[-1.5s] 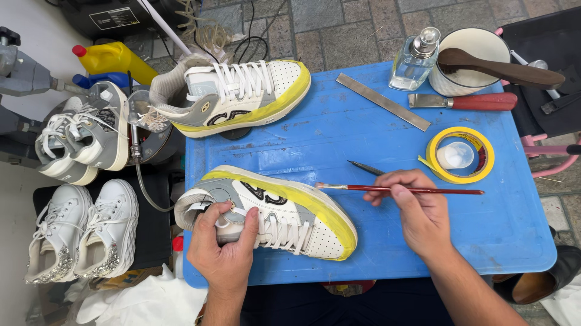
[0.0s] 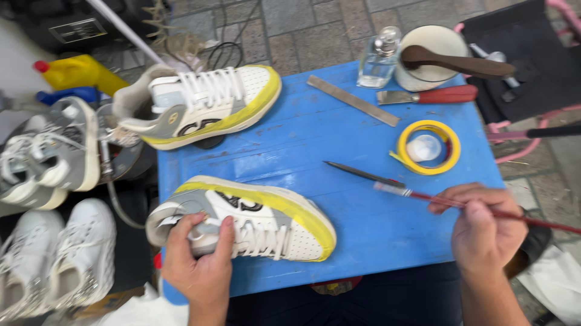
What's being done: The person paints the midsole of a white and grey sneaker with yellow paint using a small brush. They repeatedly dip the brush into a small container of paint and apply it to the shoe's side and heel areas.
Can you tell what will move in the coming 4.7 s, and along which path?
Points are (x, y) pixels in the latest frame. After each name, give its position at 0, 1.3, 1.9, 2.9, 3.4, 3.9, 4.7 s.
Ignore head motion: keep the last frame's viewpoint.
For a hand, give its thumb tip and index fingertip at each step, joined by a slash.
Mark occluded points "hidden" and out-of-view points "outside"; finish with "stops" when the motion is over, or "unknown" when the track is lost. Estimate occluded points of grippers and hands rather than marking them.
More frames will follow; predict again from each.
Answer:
red-handled paintbrush: (477, 208) (395, 223) (393, 224) (418, 247) (523, 177) (509, 155) (405, 217)
left hand: (229, 219)/(199, 215) (231, 215)/(202, 210) (232, 213)/(203, 207) (232, 210)/(203, 204) (224, 192)/(195, 187) (232, 215)/(200, 184) (219, 195)/(199, 181)
right hand: (474, 203)/(461, 202) (400, 221)/(390, 217) (394, 224)/(384, 218) (416, 242)/(405, 241) (517, 163)/(508, 169) (497, 143)/(487, 156) (408, 212)/(397, 213)

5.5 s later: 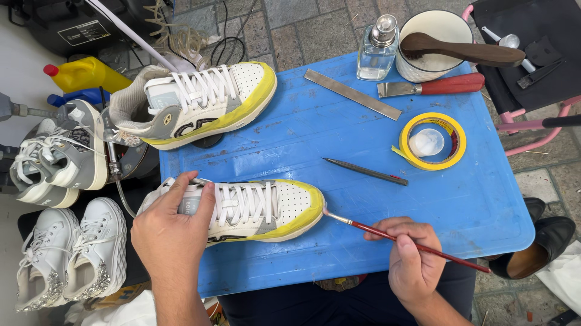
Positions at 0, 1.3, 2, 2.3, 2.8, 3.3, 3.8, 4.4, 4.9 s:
red-handled paintbrush: (407, 241) (366, 271) (389, 264) (399, 255) (397, 247) (403, 236) (409, 214) (472, 199) (498, 151)
left hand: (210, 186)/(191, 173) (208, 173)/(190, 161) (210, 172)/(192, 162) (212, 172)/(194, 161) (211, 171)/(194, 161) (211, 172)/(194, 161) (211, 171)/(193, 161) (209, 182)/(184, 170) (231, 258)/(192, 212)
right hand: (406, 237)/(395, 232) (369, 277)/(371, 262) (383, 264)/(382, 253) (394, 248)/(390, 238) (389, 244)/(389, 234) (403, 234)/(397, 226) (406, 213)/(400, 208) (474, 195)/(466, 196) (477, 139)/(477, 150)

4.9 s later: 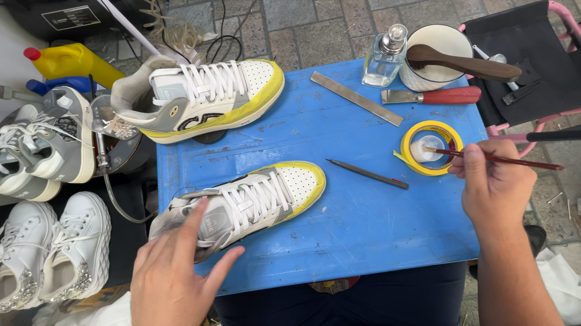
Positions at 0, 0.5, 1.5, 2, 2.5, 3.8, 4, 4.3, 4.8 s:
red-handled paintbrush: (492, 158) (451, 184) (388, 178) (392, 161) (382, 201) (379, 218) (382, 215) (358, 234) (480, 168)
left hand: (237, 250)/(201, 201) (213, 217)/(204, 197) (203, 207)/(194, 189) (203, 205)/(193, 188) (203, 202)/(193, 183) (202, 199)/(192, 182) (202, 201)/(192, 182) (203, 200)/(193, 181) (206, 207)/(197, 187)
right hand: (474, 147)/(473, 158) (485, 190)/(467, 196) (389, 175)/(385, 171) (396, 158)/(387, 157) (384, 201)/(383, 191) (376, 218)/(374, 207) (381, 214)/(378, 203) (357, 234)/(354, 222) (522, 195)/(491, 188)

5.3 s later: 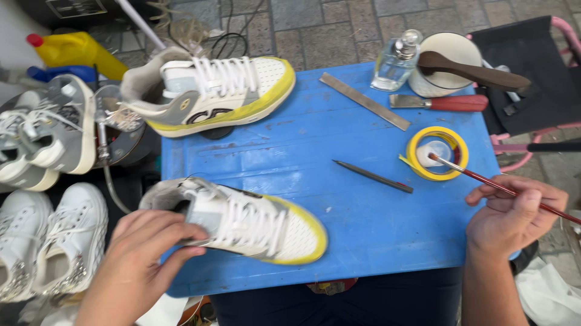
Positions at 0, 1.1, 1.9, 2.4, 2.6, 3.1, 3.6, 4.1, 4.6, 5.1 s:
white and grey sneaker with yellow edging: (236, 223) (227, 207) (226, 205) (228, 214) (228, 217) (229, 217) (226, 223) (246, 230) (258, 209) (265, 200)
red-handled paintbrush: (508, 190) (497, 184) (404, 234) (404, 214) (396, 217) (400, 220) (437, 218) (485, 197) (480, 196) (375, 245)
left hand: (200, 253)/(197, 237) (192, 173)/(149, 181) (197, 168)/(160, 180) (207, 178)/(163, 190) (207, 181)/(160, 198) (208, 183)/(161, 202) (210, 193)/(162, 207) (261, 228)/(251, 199) (277, 216)/(291, 182) (283, 184)/(269, 158)
right hand: (534, 197)/(517, 194) (490, 177)/(484, 183) (417, 233)/(403, 226) (418, 211)/(403, 208) (407, 210)/(394, 210) (408, 214)/(395, 214) (449, 213)/(432, 216) (522, 207)/(503, 203) (519, 209)/(492, 206) (377, 247)/(371, 237)

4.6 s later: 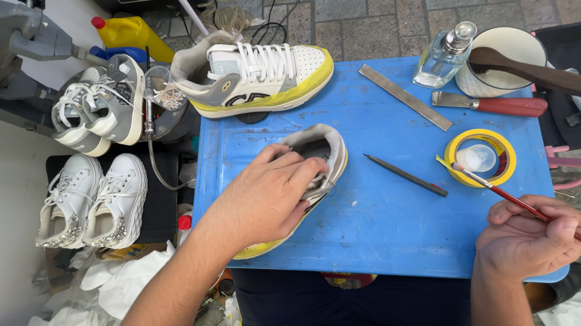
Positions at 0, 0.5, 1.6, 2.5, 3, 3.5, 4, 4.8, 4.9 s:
white and grey sneaker with yellow edging: (286, 195) (293, 187) (293, 184) (289, 185) (288, 185) (288, 180) (286, 182) (290, 187) (291, 189)
red-handled paintbrush: (525, 206) (401, 244) (379, 235) (420, 187) (433, 179) (436, 192) (469, 199) (493, 190) (513, 197)
white paper tag: hidden hidden hidden (324, 171) (324, 171) (322, 163) (299, 176) (302, 191) (306, 197)
left hand: (303, 203)/(321, 171) (313, 172)/(300, 145) (313, 167)/(300, 139) (305, 159)/(304, 134) (304, 155)/(304, 132) (302, 149)/(312, 129) (295, 147)/(296, 146) (304, 169)/(305, 165) (308, 178)/(311, 174)
right hand: (571, 224)/(539, 217) (404, 247)/(398, 235) (375, 238)/(370, 230) (419, 188)/(418, 181) (435, 178)/(432, 175) (440, 190)/(438, 187) (471, 201)/(465, 194) (500, 187)/(491, 188) (529, 192)/(517, 197)

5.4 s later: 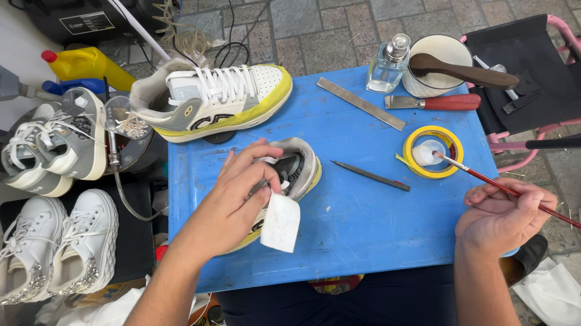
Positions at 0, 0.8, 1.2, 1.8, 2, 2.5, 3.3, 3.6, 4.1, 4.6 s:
white and grey sneaker with yellow edging: (268, 195) (268, 195) (268, 195) (268, 195) (268, 195) (268, 195) (268, 195) (257, 211) (269, 183) (251, 100)
white and grey sneaker with yellow edging: (212, 102) (212, 102) (212, 102) (212, 102) (212, 102) (212, 102) (224, 115) (164, 119) (75, 195) (64, 244)
red-handled paintbrush: (510, 191) (502, 193) (503, 195) (479, 190) (479, 189) (480, 188) (349, 183) (324, 195) (341, 168) (308, 82)
white paper tag: (281, 223) (315, 189) (310, 176) hidden hidden hidden hidden hidden hidden hidden
left hand: (266, 193)/(272, 193) (291, 180)/(295, 183) (303, 191)/(293, 185) (296, 179)/(294, 173) (308, 183)/(301, 177) (304, 224)/(268, 162) (209, 134)/(195, 118) (155, 149)/(133, 143) (76, 236)/(49, 244) (69, 299)/(37, 312)
right hand: (538, 201)/(520, 197) (528, 195)/(506, 193) (529, 198)/(507, 194) (518, 209)/(493, 208) (508, 206)/(488, 207) (519, 213)/(488, 205) (320, 223)/(352, 211) (303, 225)/(319, 207) (324, 186)/(341, 185) (293, 101)/(310, 100)

